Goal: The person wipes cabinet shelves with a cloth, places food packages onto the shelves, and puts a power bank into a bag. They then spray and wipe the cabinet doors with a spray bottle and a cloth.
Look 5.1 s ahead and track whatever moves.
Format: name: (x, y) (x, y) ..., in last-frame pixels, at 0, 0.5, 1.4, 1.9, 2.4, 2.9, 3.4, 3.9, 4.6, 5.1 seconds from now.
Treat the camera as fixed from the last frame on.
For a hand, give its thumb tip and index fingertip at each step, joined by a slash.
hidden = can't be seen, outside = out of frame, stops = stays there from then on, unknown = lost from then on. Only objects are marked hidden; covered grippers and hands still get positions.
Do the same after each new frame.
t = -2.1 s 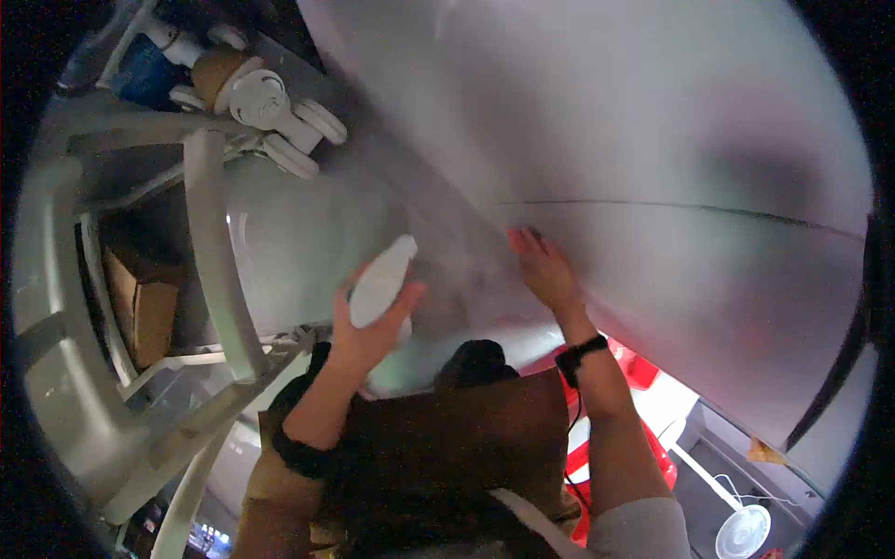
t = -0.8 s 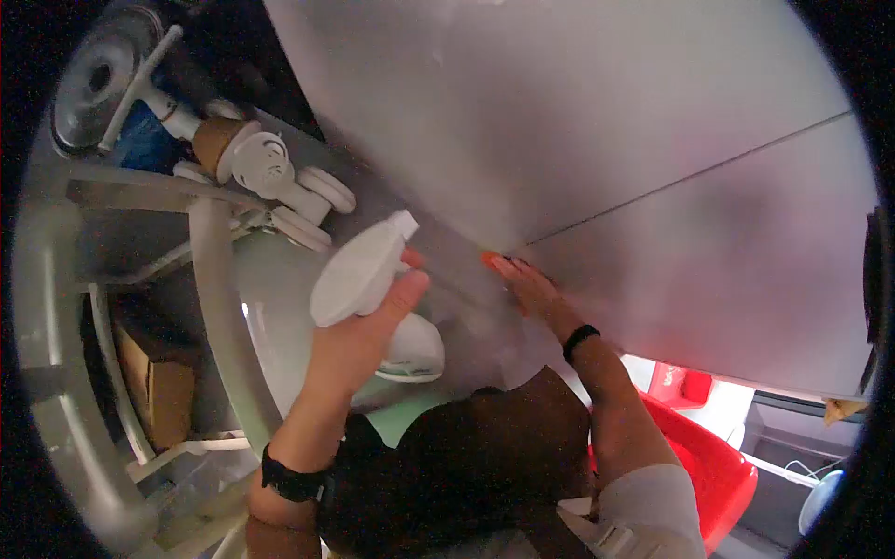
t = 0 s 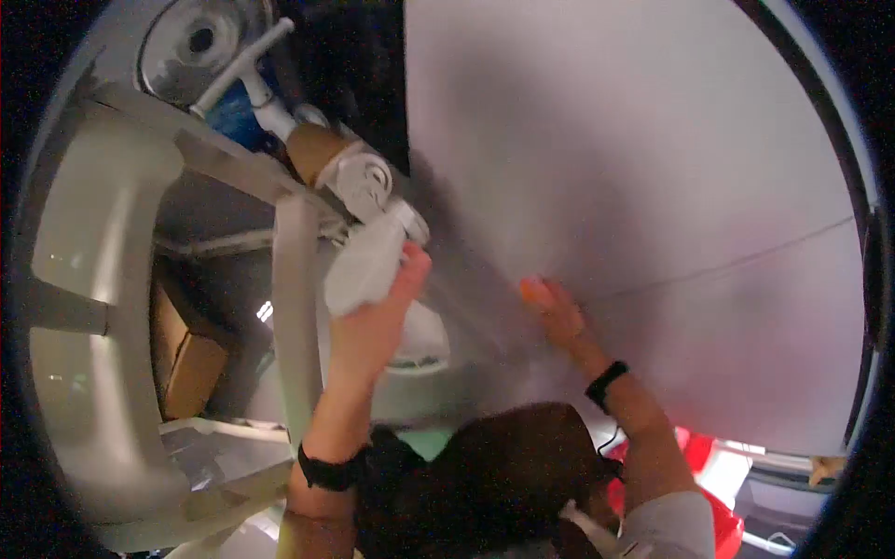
white spray bottle: (372, 273) (399, 292) (340, 328) (336, 322) (366, 361) (494, 336) (498, 296) (461, 304) (493, 315) (612, 313)
orange cloth: (534, 292) (509, 257) (483, 258) (476, 250) (706, 177) (704, 266) (550, 295) (535, 290) (555, 313) (800, 192)
left hand: (418, 256)/(407, 245) (447, 277)/(437, 263) (396, 315)/(383, 296) (392, 316)/(377, 284) (358, 302)/(342, 273) (525, 338)/(517, 318) (530, 292)/(520, 282) (494, 298)/(489, 285) (532, 314)/(531, 298) (640, 319)/(652, 283)
right hand: (536, 304)/(523, 279) (523, 280)/(519, 252) (497, 274)/(489, 251) (499, 277)/(481, 247) (716, 195)/(724, 150) (716, 285)/(727, 252) (554, 305)/(550, 283) (547, 303)/(533, 281) (570, 327)/(563, 307) (790, 228)/(812, 183)

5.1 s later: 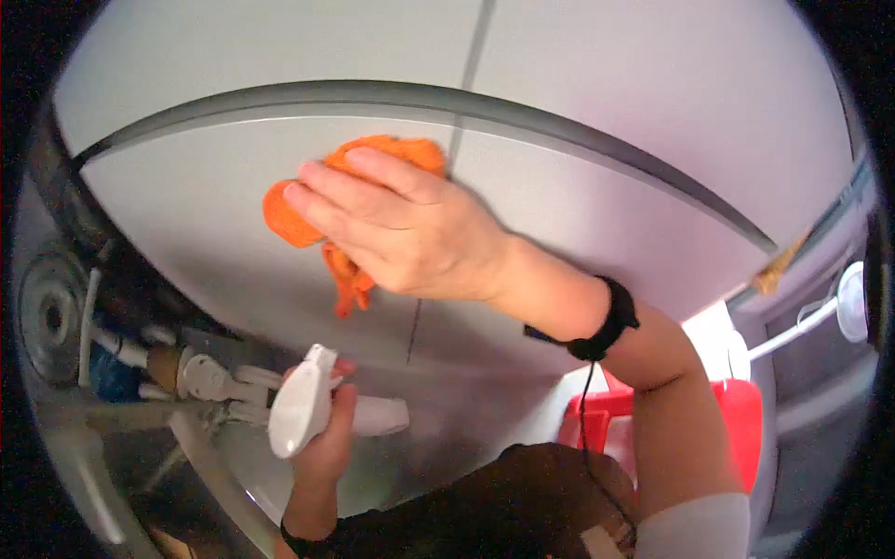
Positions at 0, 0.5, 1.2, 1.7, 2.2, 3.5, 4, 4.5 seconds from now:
white spray bottle: (310, 405) (313, 378) (354, 375) (364, 378) (362, 384) (315, 389) (323, 398) (314, 396)
orange cloth: (350, 203) (466, 149) (729, 276) (678, 296) (658, 305) (606, 361) (530, 371) (590, 317)
left hand: (347, 387)/(329, 363) (364, 374)/(340, 330) (349, 343)/(327, 314) (358, 344)/(337, 316) (353, 347)/(330, 315) (285, 348)/(258, 312) (290, 359)/(273, 330) (274, 350)/(255, 321)
right hand: (379, 232)/(346, 186) (495, 169)/(490, 131) (747, 251)/(755, 241) (650, 289)/(688, 279) (644, 295)/(668, 277) (591, 338)/(600, 334) (524, 379)/(517, 366) (585, 314)/(616, 303)

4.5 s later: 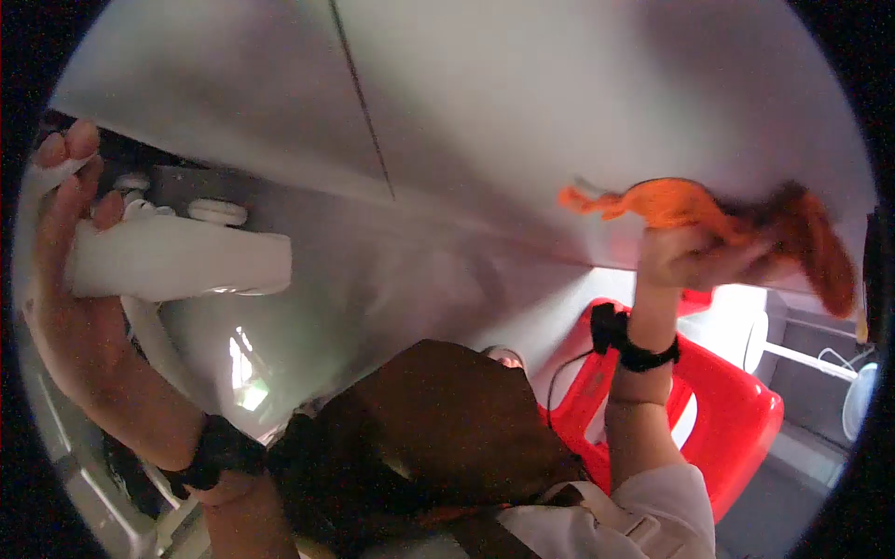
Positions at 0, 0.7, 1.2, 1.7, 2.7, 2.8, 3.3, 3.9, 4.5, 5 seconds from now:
white spray bottle: (154, 257) (142, 457) (151, 472) (126, 477) (123, 462) (99, 438) (30, 263) (114, 418) (129, 406) (142, 395)
orange cloth: (706, 217) (399, 209) (257, 193) (207, 170) hidden (68, 123) hidden hidden hidden hidden
left hand: (68, 192)/(70, 146) (121, 434)/(99, 418) (136, 477)/(131, 466) (126, 477)/(127, 461) (127, 448)/(113, 431) (95, 415)/(87, 398) unknown
right hand: (700, 206)/(752, 218) (408, 221)/(387, 214) (260, 199)/(267, 194) (227, 178)/(207, 171) unknown

